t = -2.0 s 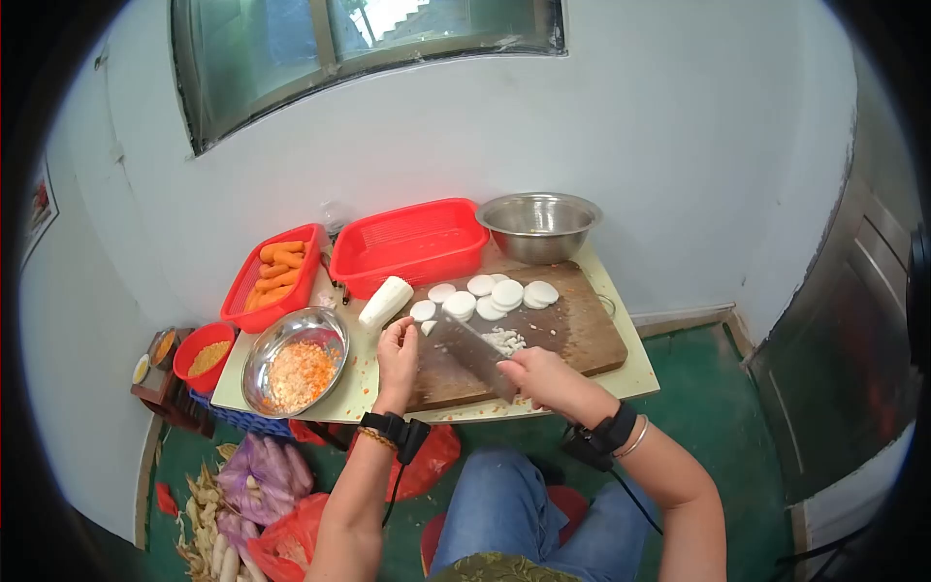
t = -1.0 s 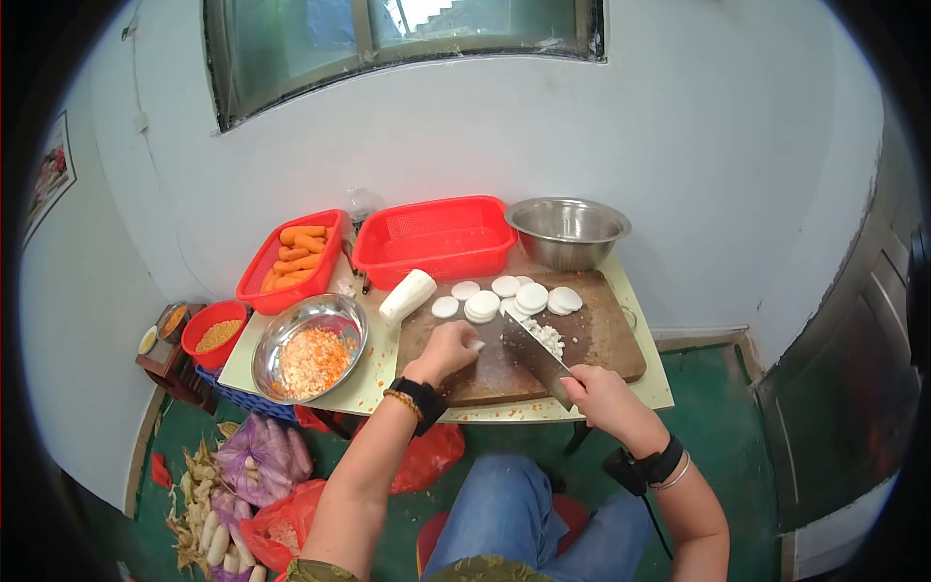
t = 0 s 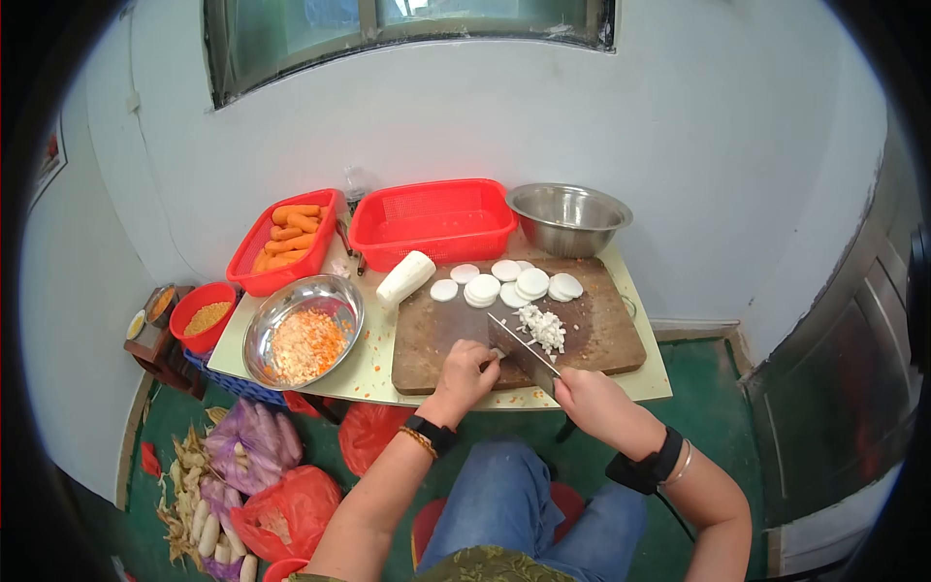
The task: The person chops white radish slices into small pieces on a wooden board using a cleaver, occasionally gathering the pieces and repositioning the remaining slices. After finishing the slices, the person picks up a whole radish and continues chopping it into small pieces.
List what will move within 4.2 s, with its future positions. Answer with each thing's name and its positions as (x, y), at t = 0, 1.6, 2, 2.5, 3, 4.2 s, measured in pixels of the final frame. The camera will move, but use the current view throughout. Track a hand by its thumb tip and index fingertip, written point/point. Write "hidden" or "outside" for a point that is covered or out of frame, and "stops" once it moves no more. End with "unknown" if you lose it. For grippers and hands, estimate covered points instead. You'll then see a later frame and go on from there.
steel cleaver: (525, 355) (515, 349) (516, 351) (512, 345) (507, 343) (497, 342)
right hand: (560, 382)/(568, 392) (545, 367)/(554, 380) (548, 374)/(560, 387) (542, 367)/(552, 378) (535, 363)/(545, 374) (527, 368)/(537, 377)

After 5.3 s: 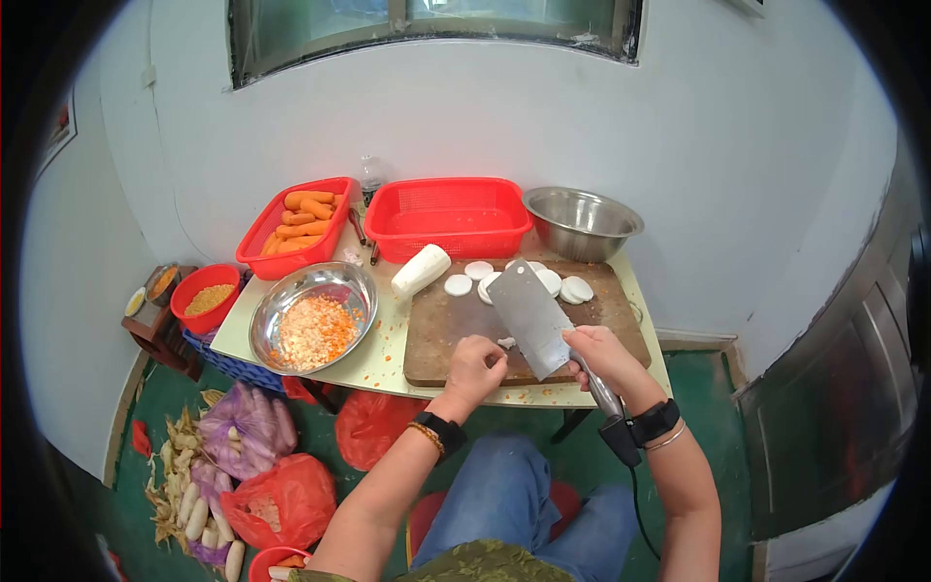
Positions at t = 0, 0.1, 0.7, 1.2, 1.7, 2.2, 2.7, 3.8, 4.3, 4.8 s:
steel cleaver: (534, 323) (542, 324) (522, 337) (533, 343) (539, 345) (553, 331) (582, 334) (537, 384) (534, 378) (554, 361)
left hand: (502, 356)/(499, 352) (498, 346)/(494, 339) (468, 305)/(512, 311) (477, 300)/(527, 312) (475, 300)/(525, 312) (491, 307)/(507, 309) (501, 308)/(505, 304) (523, 355)/(525, 313) (493, 319)/(487, 302) (512, 360)/(495, 324)
right hand: (564, 334)/(566, 355) (573, 335)/(572, 354) (553, 357)/(544, 373) (558, 366)/(549, 378) (564, 367)/(556, 380) (574, 356)/(565, 366) (599, 365)/(588, 375) (539, 432)/(533, 409) (565, 440)/(565, 417) (577, 400)/(567, 387)

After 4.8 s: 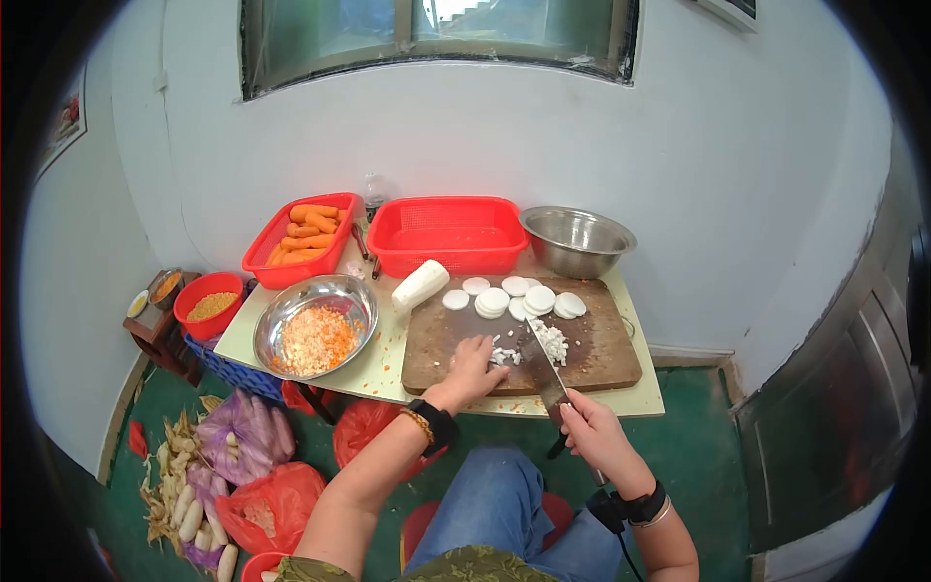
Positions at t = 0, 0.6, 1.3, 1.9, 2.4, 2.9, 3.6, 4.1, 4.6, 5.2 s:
steel cleaver: (544, 371) (520, 348) (512, 345) (503, 342) (498, 336) (501, 326) (497, 337) (495, 340) (495, 330) (488, 330)
bunch of white radish strips: (503, 354) (497, 355) (494, 357) (493, 355) (493, 356) (495, 354) (491, 357) (488, 358) stops
left hand: (506, 372)/(490, 337) (500, 366)/(489, 342) (495, 370)/(487, 349) (492, 365)/(487, 355) (487, 364)/(486, 357) (486, 363)/(486, 361) (485, 362)/(486, 362) (485, 362)/(485, 360) (481, 366)/(479, 356) (480, 359)/(477, 345)
right hand: (566, 408)/(557, 396) (545, 383)/(542, 376) (533, 375)/(535, 376) (526, 365)/(528, 368) (522, 368)/(523, 369) (526, 361)/(527, 361) (520, 361)/(522, 366) (517, 363)/(519, 365) (519, 360)/(520, 365) (509, 357)/(512, 361)

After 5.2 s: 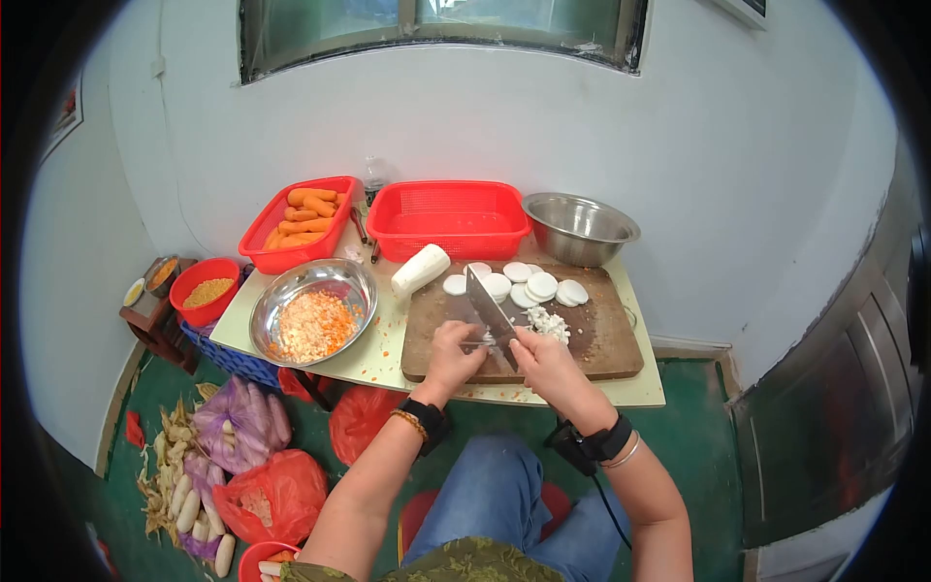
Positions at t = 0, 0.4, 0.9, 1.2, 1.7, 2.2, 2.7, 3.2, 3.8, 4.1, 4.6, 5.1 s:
steel cleaver: (492, 316) (501, 315) (493, 326) (511, 307) (519, 314) (506, 319) (483, 333) (535, 320) (544, 320) (552, 318) (570, 316) (572, 318)
bunch of white radish strips: (487, 342) (491, 340) (493, 339) (493, 339) (493, 339) (493, 339) (495, 319) hidden hidden hidden hidden hidden
left hand: (482, 346)/(479, 331) (479, 344)/(477, 340) (454, 328)/(457, 320) (454, 332)/(456, 323) (464, 328)/(466, 321) (462, 332)/(466, 325) (427, 320)/(425, 310) (434, 322)/(433, 314) (459, 332)/(448, 309) (485, 313)/(481, 270) (502, 303)/(501, 282) (500, 298)/(491, 268)
right hand: (512, 345)/(515, 348) (523, 341)/(522, 345) (513, 349)/(511, 343) (532, 336)/(528, 327) (541, 341)/(537, 331) (538, 348)/(543, 348) (521, 357)/(518, 363) (571, 337)/(572, 350) (573, 360)/(570, 356) (576, 359)/(575, 352) (590, 356)/(586, 351) (590, 360)/(589, 353)

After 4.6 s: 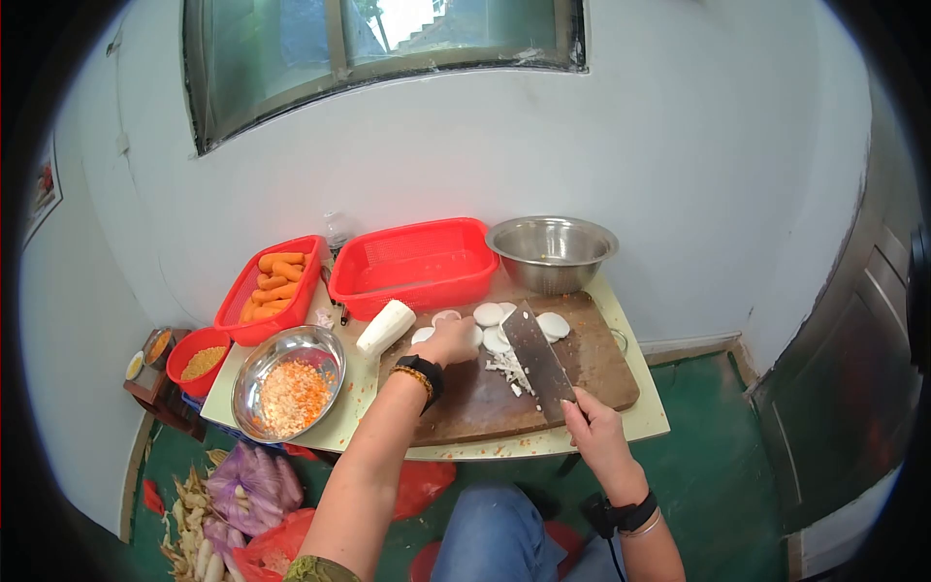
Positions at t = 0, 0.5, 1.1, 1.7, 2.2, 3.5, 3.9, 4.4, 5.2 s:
steel cleaver: (540, 362) (542, 364) (512, 388) (503, 392) (492, 394) (492, 384) (497, 393) (486, 375) (484, 388)
stack of round white radish slices: (470, 335) (460, 331) (472, 401) stops
left hand: (473, 352)/(472, 328) (469, 347)/(457, 316) (488, 420)/(468, 371) (480, 419)/(472, 399) stops
right hand: (567, 405)/(564, 398) (568, 408)/(568, 399) (531, 429)/(536, 403) (518, 452)/(520, 421) (505, 454)/(509, 424) (508, 435)/(511, 406) (513, 453)/(516, 428) (506, 416)/(503, 397) (505, 443)/(507, 417)

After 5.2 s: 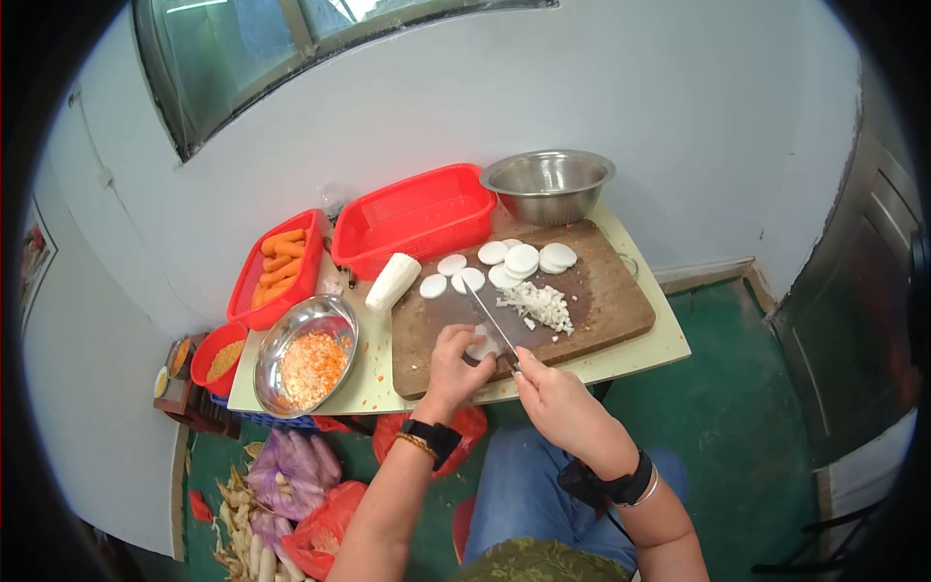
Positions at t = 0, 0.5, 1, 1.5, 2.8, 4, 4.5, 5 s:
steel cleaver: (492, 322) (486, 308) (483, 311) (473, 302) (476, 319) (476, 314) (469, 310) (468, 310)
right hand: (520, 376)/(520, 349) (511, 343)/(509, 336) (513, 354)/(508, 326) (491, 349)/(493, 332) (510, 360)/(508, 341) (510, 354)/(502, 331) (494, 338)/(489, 326) (503, 345)/(498, 323)

